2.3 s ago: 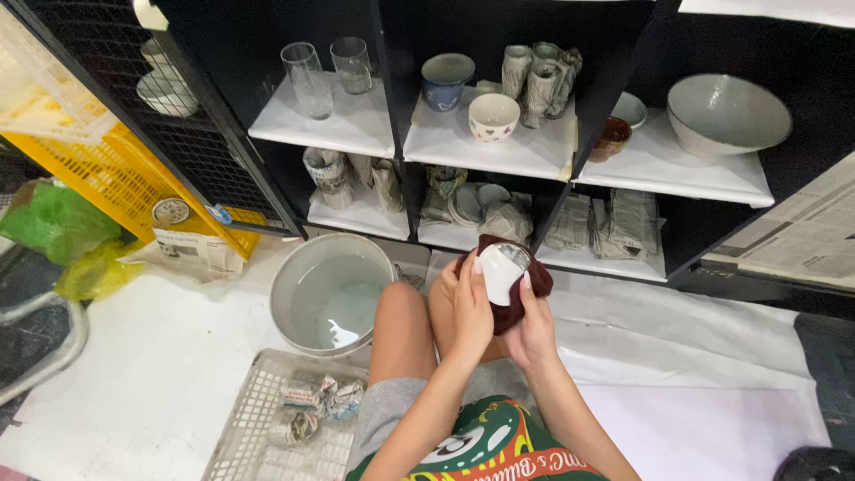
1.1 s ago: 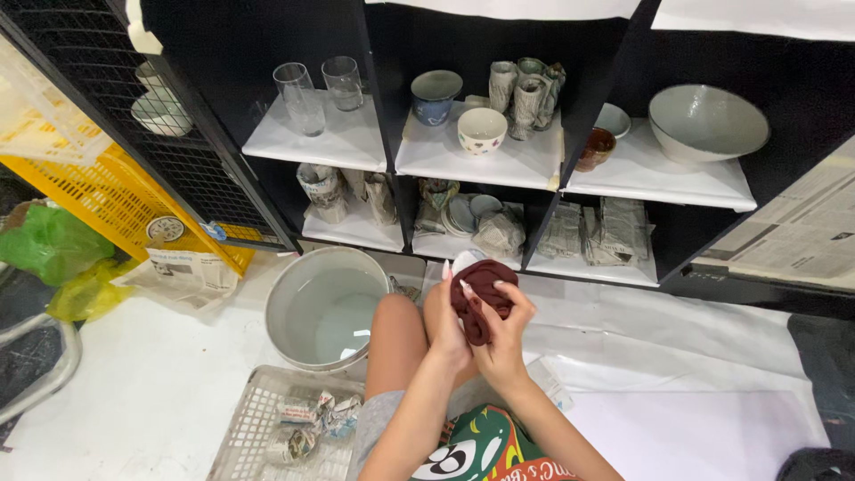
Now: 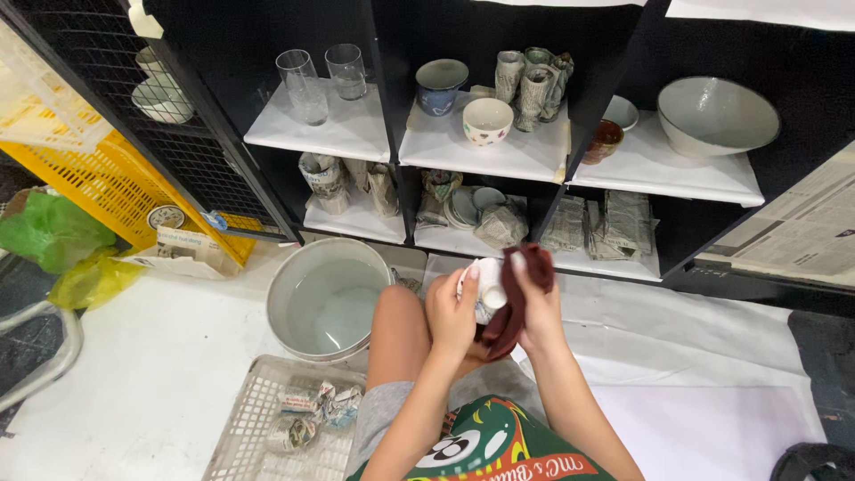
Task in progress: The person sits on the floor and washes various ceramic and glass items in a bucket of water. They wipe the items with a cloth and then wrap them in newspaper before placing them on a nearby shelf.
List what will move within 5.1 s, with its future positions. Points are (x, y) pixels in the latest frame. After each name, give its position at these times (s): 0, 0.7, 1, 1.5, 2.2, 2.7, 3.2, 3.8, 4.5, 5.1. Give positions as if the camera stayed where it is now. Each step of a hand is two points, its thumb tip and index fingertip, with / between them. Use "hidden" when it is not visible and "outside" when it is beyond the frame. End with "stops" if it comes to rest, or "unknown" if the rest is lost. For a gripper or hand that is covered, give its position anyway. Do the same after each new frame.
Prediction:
small white bowl with dark pattern: (485, 289) (465, 286) (461, 299) (479, 285) (506, 277) (495, 289) (497, 291) (493, 289) (418, 305) (422, 328)
maroon cloth: (521, 294) (484, 324) (519, 308) (707, 135) (642, 162) stops
newspaper piece with blue stripe: hidden hidden hidden hidden hidden hidden (566, 237) (576, 257) (488, 294) (467, 325)
left hand: (472, 271)/(473, 280) (444, 274)/(472, 269) (431, 281)/(475, 268) (453, 266)/(494, 261) (487, 253)/(522, 264) (479, 270)/(503, 276) (479, 273)/(507, 277) (487, 275)/(499, 276) (401, 294)/(427, 285) (412, 313)/(432, 309)
right hand: (520, 264)/(527, 249) (483, 328)/(473, 294) (513, 310)/(506, 278) (707, 117)/(760, 94) (621, 204)/(649, 148) (640, 237)/(678, 225) (548, 241)/(556, 242) (594, 277)/(590, 272) (516, 301)/(530, 283) (505, 304)/(468, 320)

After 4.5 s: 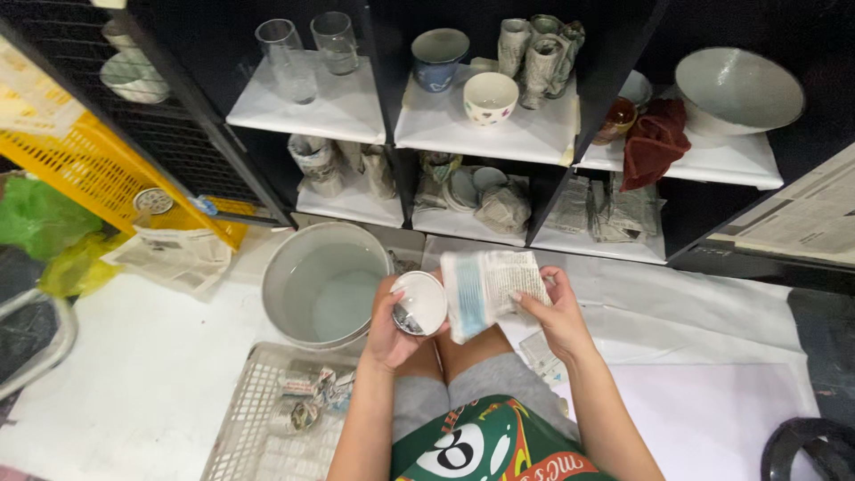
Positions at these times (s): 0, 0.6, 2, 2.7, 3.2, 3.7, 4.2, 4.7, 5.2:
small white bowl with dark pattern: (418, 303) (423, 328) (429, 339) (444, 325) (454, 324) (447, 306) (437, 283) (445, 291) (462, 297)
newspaper piece with blue stripe: (492, 290) (470, 324) (382, 307) (402, 270) (403, 292) (464, 301) (461, 307) (458, 321) (468, 319)
left hand: (400, 294)/(426, 282) (412, 313)/(433, 307) (406, 316)/(424, 303) (426, 306)/(432, 288) (435, 307)/(443, 301) (419, 292)/(427, 278) (417, 285)/(426, 283) (419, 290)/(429, 292) (431, 292)/(440, 295)
right hand: (520, 297)/(535, 278) (509, 300)/(470, 318) (465, 339)/(459, 323) (464, 322)/(452, 319) (477, 320)/(478, 284) (511, 288)/(493, 279) (517, 306)/(484, 277) (504, 291)/(488, 271) (497, 305)/(483, 296)

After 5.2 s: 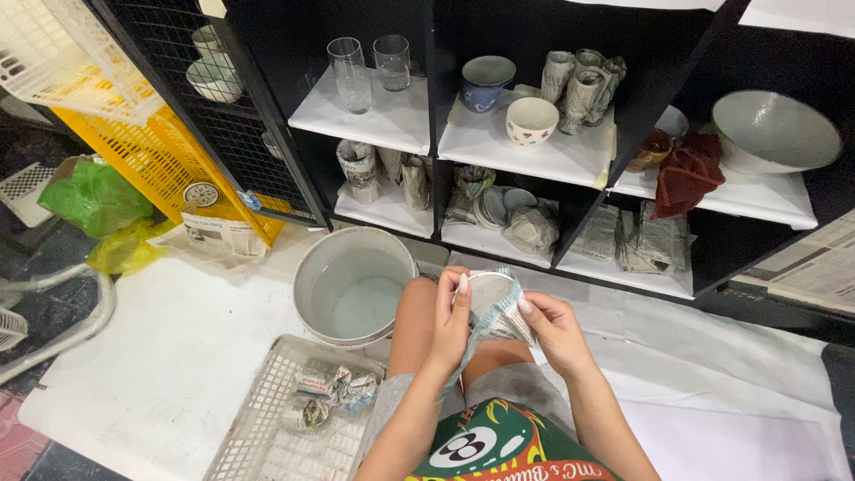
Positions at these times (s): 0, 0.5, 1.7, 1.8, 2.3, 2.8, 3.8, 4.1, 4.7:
small white bowl with dark pattern: (490, 294) (505, 278) hidden hidden hidden hidden hidden hidden hidden
newspaper piece with blue stripe: (494, 315) (479, 322) (477, 305) (477, 305) (482, 312) (478, 315) (465, 321) (473, 321) (468, 301)
left hand: (463, 284)/(471, 288) (476, 277)/(463, 270) (441, 279)/(445, 275) (444, 276)/(442, 270) (471, 299)/(468, 285) (454, 298)/(455, 279) (446, 295)/(460, 288) (457, 299)/(460, 291) (449, 296)/(446, 291)
right hand: (523, 307)/(510, 298) (510, 292)/(507, 283) (513, 306)/(501, 297) (509, 310)/(498, 299) (495, 308)/(494, 304) (492, 302)/(484, 290) (499, 312)/(493, 303) (505, 302)/(506, 296) (487, 318)/(493, 289)

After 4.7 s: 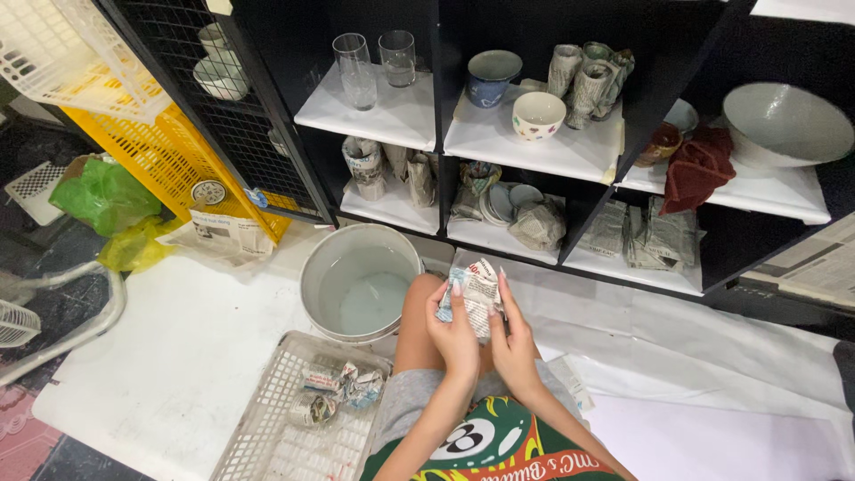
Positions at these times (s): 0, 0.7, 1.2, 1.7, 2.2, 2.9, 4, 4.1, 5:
newspaper piece with blue stripe: (474, 297) (482, 314) (477, 310) (428, 309) (350, 363) (317, 386) hidden hidden (325, 382)
left hand: (455, 292)/(452, 287) (468, 286)/(470, 278) (459, 288)/(458, 290) (397, 301)/(391, 279) (325, 361)/(332, 352) (296, 383)/(303, 390) (311, 339)/(301, 336) (312, 323)/(303, 316) (548, 143)/(531, 102)
right hand: (494, 314)/(500, 285) (500, 304)/(493, 287) (495, 292)/(515, 266) (423, 284)/(411, 279) (322, 343)/(312, 344) (423, 264)/(416, 265) (497, 243)/(487, 242) (510, 240)/(500, 239) (576, 163)/(588, 129)

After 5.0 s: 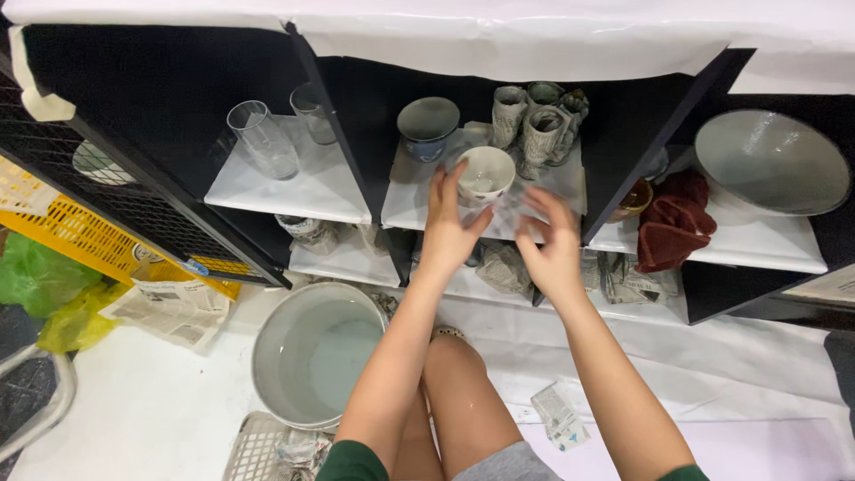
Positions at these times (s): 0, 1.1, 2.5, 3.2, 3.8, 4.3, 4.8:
white teacup with colorful spots: (484, 175) (451, 307) (336, 356) (341, 344) (349, 341) (340, 320) (351, 317)
left hand: (489, 209)/(464, 167) (450, 343)/(404, 306) (291, 350)/(297, 341) (341, 341)/(321, 337) (339, 349)/(326, 343) (330, 332)/(320, 328) (323, 344)/(331, 344)
right hand: (523, 228)/(532, 192) (471, 324)/(470, 293) (337, 343)/(325, 336) (362, 328)/(358, 325) (360, 338)/(362, 327) (349, 318)/(330, 298) (360, 312)/(345, 298)

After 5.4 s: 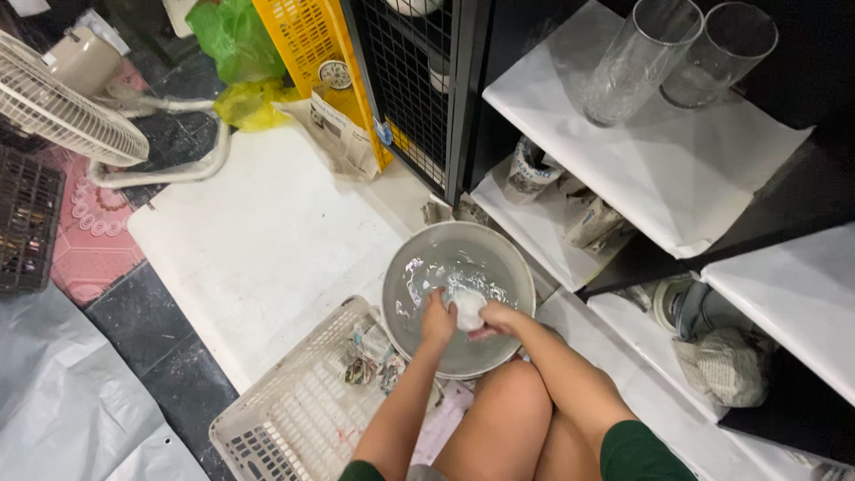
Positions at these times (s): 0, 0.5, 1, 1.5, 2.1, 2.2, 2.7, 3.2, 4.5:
white teacup with colorful spots: (466, 309) (479, 280) (465, 291) (441, 319) (470, 288) (468, 287) (459, 286) (463, 317) (478, 320)
left hand: (455, 303)/(444, 289) (449, 295)/(444, 290) (443, 274)/(461, 274) (432, 298)/(428, 306) (481, 313)/(473, 298) (464, 298)/(453, 284) (429, 272)/(462, 267) (434, 302)/(426, 288) (457, 338)/(453, 297)
right hand: (475, 315)/(463, 306) (489, 294)/(499, 265) (480, 312)/(473, 275) (473, 333)/(471, 305) (484, 285)/(473, 291) (484, 288)/(477, 280) (464, 316)/(459, 275) (467, 347)/(462, 298) (500, 332)/(481, 316)

